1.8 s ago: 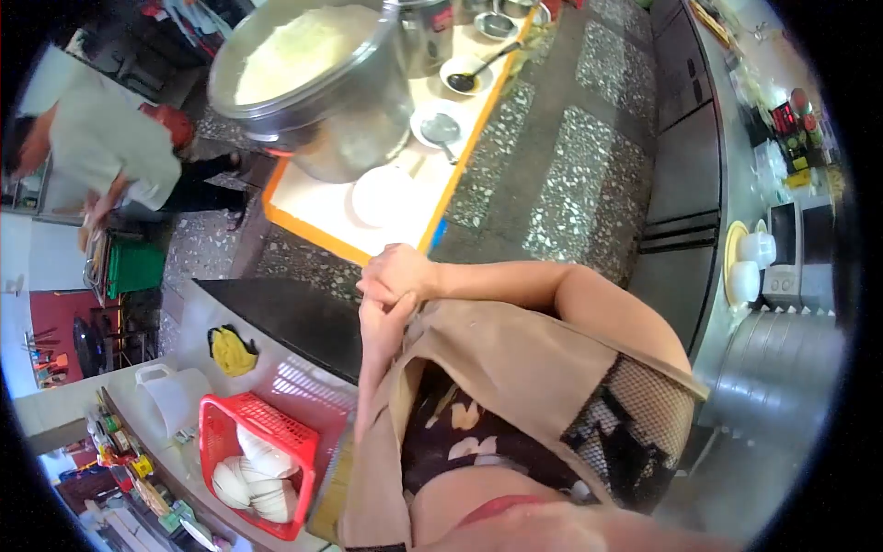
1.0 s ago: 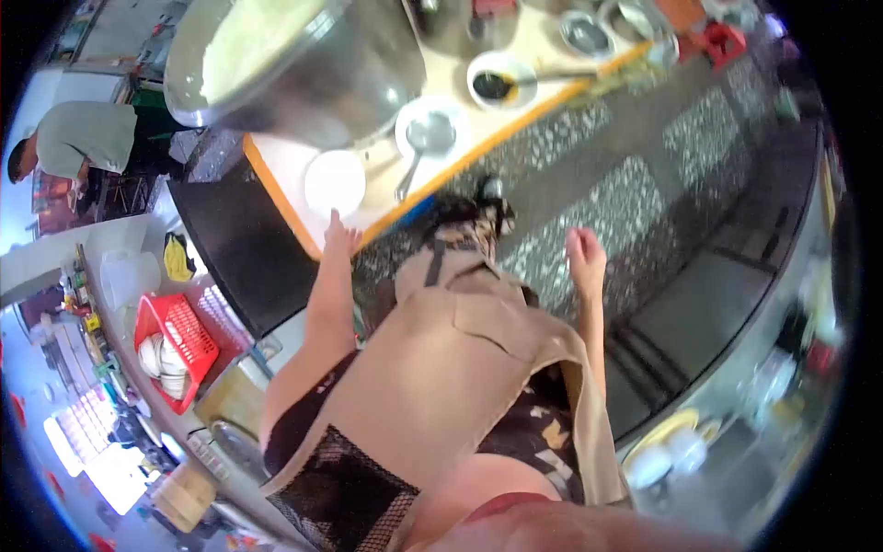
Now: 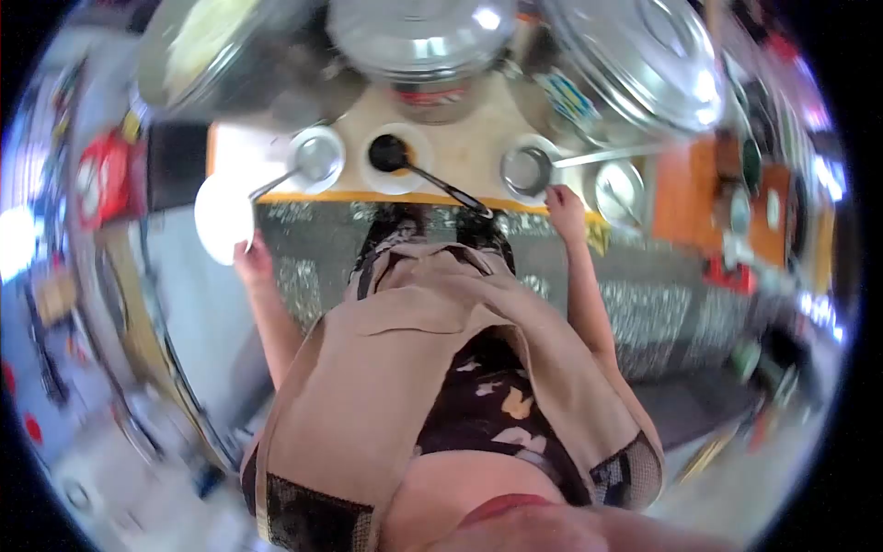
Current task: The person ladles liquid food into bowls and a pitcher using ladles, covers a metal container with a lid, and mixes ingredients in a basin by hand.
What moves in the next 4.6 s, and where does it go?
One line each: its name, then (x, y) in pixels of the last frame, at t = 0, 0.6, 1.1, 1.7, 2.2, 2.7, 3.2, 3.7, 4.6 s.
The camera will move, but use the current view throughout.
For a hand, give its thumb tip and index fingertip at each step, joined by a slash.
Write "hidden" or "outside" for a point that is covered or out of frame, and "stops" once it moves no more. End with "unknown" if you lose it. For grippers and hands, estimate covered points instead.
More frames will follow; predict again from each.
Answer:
white serving bowl: (223, 218) (202, 240) (228, 177) (234, 164) stops
shallow short-handled metal ladle: (315, 160) (315, 160) (309, 167) (350, 172) (585, 211) (585, 210) (686, 250) (726, 254) (733, 203)
beige steel-lined mug: hidden hidden hidden hidden (751, 246) (751, 246) (751, 246) (751, 246) (755, 212)
round beige mug lid: hidden hidden hidden hidden (759, 243) (759, 243) (759, 243) (753, 217) (722, 188)
left hand: (243, 240)/(244, 231) (216, 267)/(218, 259) (232, 197)/(239, 190) (260, 194)/(256, 193) (315, 212)/(318, 217) (384, 232)/(384, 230) (642, 213)/(649, 199) (708, 202)/(727, 176) (717, 155)/(711, 153)
right hand: (548, 189)/(547, 190) (289, 194)/(289, 209) (267, 190)/(270, 196) (363, 263)/(367, 260) (552, 305)/(553, 300) (559, 305)/(562, 302) (635, 281)/(628, 287) (701, 279)/(696, 287) (708, 216)/(708, 219)

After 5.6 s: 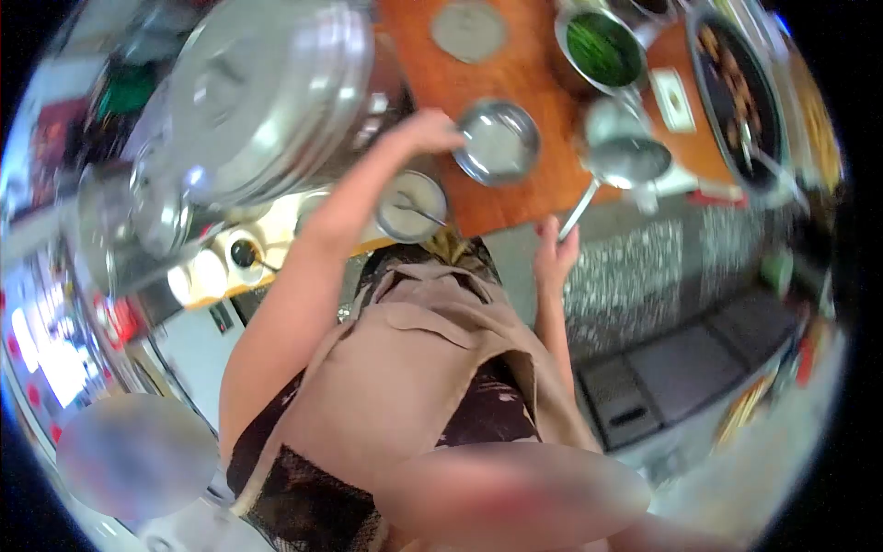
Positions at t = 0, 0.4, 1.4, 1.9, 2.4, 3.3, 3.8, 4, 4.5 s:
shallow short-handled metal ladle: (628, 163) (250, 25) (225, 223) (228, 265) (216, 276) stops
beige steel-lined mug: (495, 141) (316, 281) (210, 315) (208, 363) (228, 327) (330, 238) (331, 236) (333, 232) (306, 248)
large steel pot lid: (255, 94) (255, 94) (195, 209) (169, 174) stops
small metal spoon: (418, 210) (418, 210) (418, 210) (418, 210) (418, 210) (416, 191) (407, 210) (412, 208) (399, 200)
left hand: (464, 143)/(445, 138) (358, 238)/(348, 244) (210, 338)/(217, 339) (216, 386)/(221, 376) (222, 355)/(233, 350) (312, 256)/(313, 262) (315, 253)/(310, 266) (320, 245)/(316, 255) (296, 262)/(295, 275)
right hand: (548, 217)/(549, 223) (219, 109)/(250, 93) (136, 209)/(142, 187) (236, 289)/(238, 280) (227, 270)/(231, 264) (418, 191)/(424, 191) (429, 208)/(425, 212) (431, 214)/(427, 215) (399, 198)/(431, 167)

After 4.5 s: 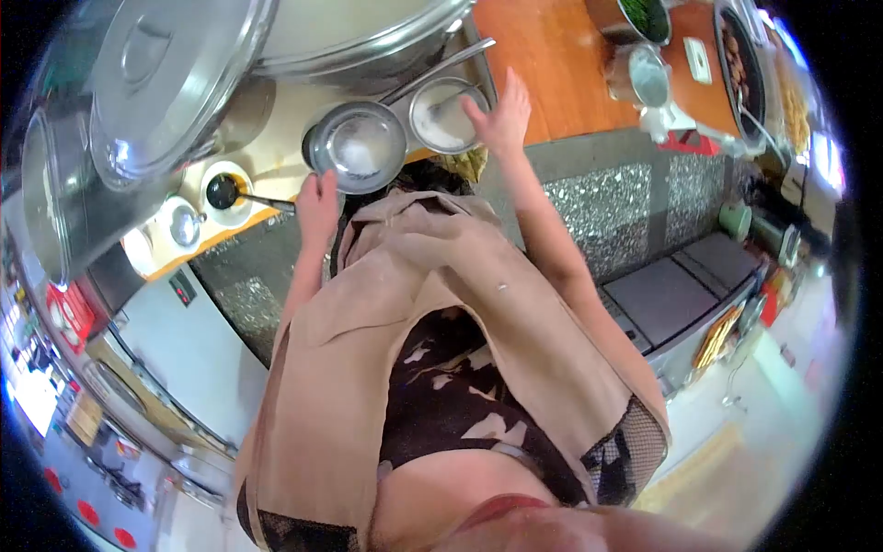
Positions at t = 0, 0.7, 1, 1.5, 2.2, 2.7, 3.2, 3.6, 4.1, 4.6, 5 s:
beige steel-lined mug: (359, 148) (239, 213) (285, 178) (284, 163) (292, 76) outside outside outside outside (579, 27) (557, 30)
long-handled deep steel ladle: (315, 145) (365, 84) outside outside hidden hidden hidden hidden hidden (719, 55) (663, 44)
left hand: (330, 173)/(324, 191) (225, 250)/(242, 259) (245, 215)/(259, 233) (242, 214)/(258, 234) (214, 176)/(247, 163) outside/(308, 9) outside outside outside/(536, 11) (547, 37)/(537, 49) (534, 45)/(528, 57)
right hand: (469, 98)/(509, 71) (590, 197)/(594, 189) (611, 130)/(594, 64) outside (578, 30)/(564, 16) (816, 342)/(808, 243) (746, 428)/(748, 354) (745, 426)/(757, 346) (753, 407)/(768, 333) (725, 307)/(725, 261) (686, 237)/(683, 204)

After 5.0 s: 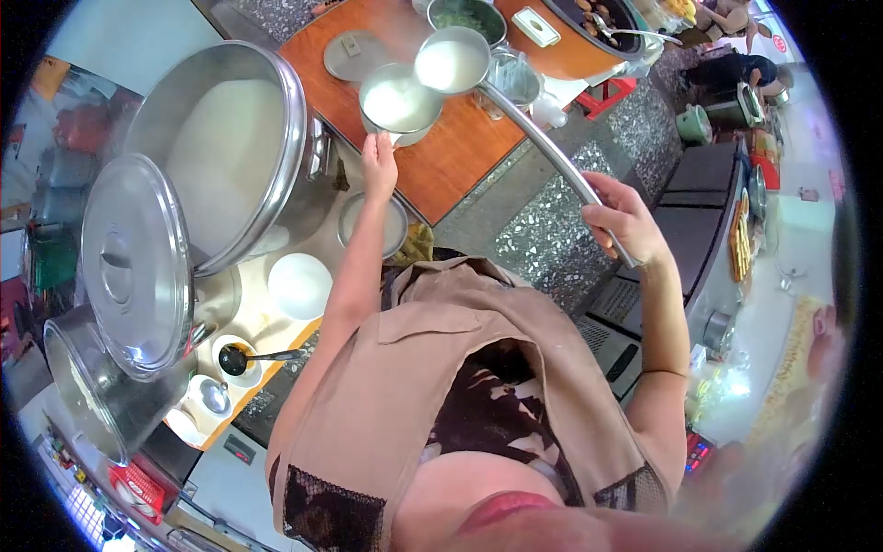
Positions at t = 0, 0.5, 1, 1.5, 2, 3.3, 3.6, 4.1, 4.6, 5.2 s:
round beige mug lid: (355, 57) (355, 57) (355, 57) (355, 57) (355, 57) (355, 57) (353, 52) (364, 41) (395, 92) (393, 96)
long-handled deep steel ladle: (453, 61) (445, 61) (452, 60) (444, 61) (400, 96) (294, 293) stops
left hand: (386, 134)/(390, 145) (381, 132)/(384, 141) (363, 184)/(359, 183) (325, 249)/(325, 246) (297, 292)/(301, 288) (298, 371)/(304, 372) (318, 365)/(322, 366) (344, 341)/(346, 342) (331, 311)/(334, 312) (322, 299)/(325, 299)
right hand: (588, 212)/(574, 181) (570, 200)/(561, 171) (566, 207)/(559, 172) (549, 216)/(549, 178) (514, 236)/(514, 204) (371, 221)/(369, 204) (381, 44)/(380, 38) (390, 34)/(395, 27) (429, 125)/(425, 119) (358, 119)/(354, 84)

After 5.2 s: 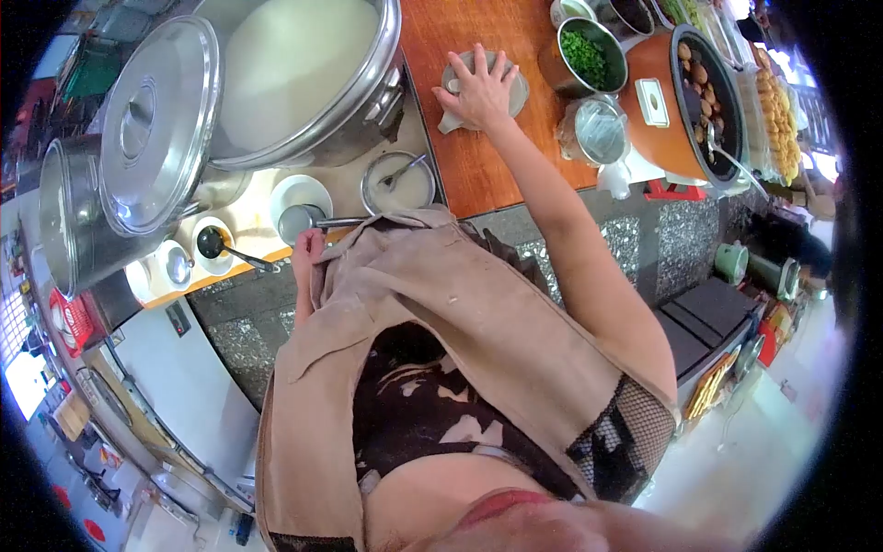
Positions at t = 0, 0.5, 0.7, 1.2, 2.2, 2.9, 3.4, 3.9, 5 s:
beige steel-lined mug: (479, 102) (482, 95) (485, 83) (505, 26) outside stops
round beige mug lid: (484, 86) (486, 86) (491, 73) (509, 15) outside stops
large steel pot lid: (159, 124) (159, 124) (159, 124) (159, 124) (159, 124) (159, 124) (159, 124) (159, 124) (196, 85)
left hand: (318, 235)/(320, 234) (319, 230)/(321, 230) (320, 224)/(323, 224) (315, 223)/(318, 225) (345, 198)/(356, 205) (332, 199)/(337, 200) (326, 197)/(331, 203) (310, 224)/(318, 225) (188, 84)/(188, 73)
right hand: (440, 90)/(454, 54) (439, 121)/(471, 123) (447, 111)/(470, 114) (486, 56)/(501, 59) (386, 176)/(390, 164) (394, 216)/(410, 206) (395, 154)/(398, 146) (399, 138)/(401, 129) (493, 178)/(481, 187)

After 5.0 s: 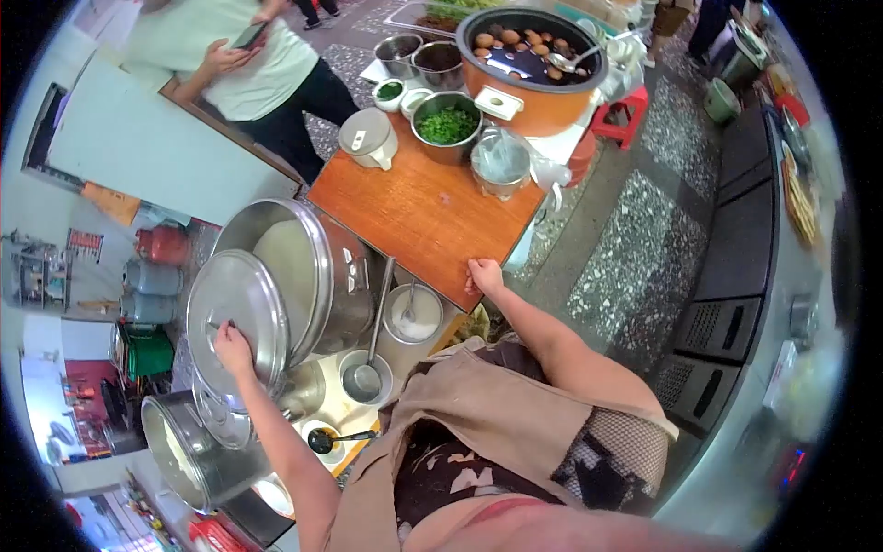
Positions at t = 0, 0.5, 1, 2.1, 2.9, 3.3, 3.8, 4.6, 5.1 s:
white serving bowl: (272, 497) (272, 497) (272, 497) (272, 497) (272, 497) (273, 498) (298, 496) (375, 376) (372, 369)
large steel pot lid: (237, 328) (256, 272) (260, 283) (253, 306) (238, 335) (228, 361) (232, 371) stops
left hand: (230, 328)/(227, 323) (248, 274)/(238, 264) (249, 269)/(240, 263) (375, 516)/(364, 511) (299, 503)/(306, 496) (292, 494)/(297, 489) (324, 506)/(322, 499) (391, 399)/(382, 389) (389, 389)/(384, 377)
right hand: (470, 261)/(468, 274) (469, 262)/(469, 275) (467, 267)/(468, 274) (249, 288)/(241, 254) (225, 319)/(232, 306) (224, 351)/(231, 341) (409, 300)/(419, 308) (421, 304)/(425, 303) (434, 304)/(430, 309)

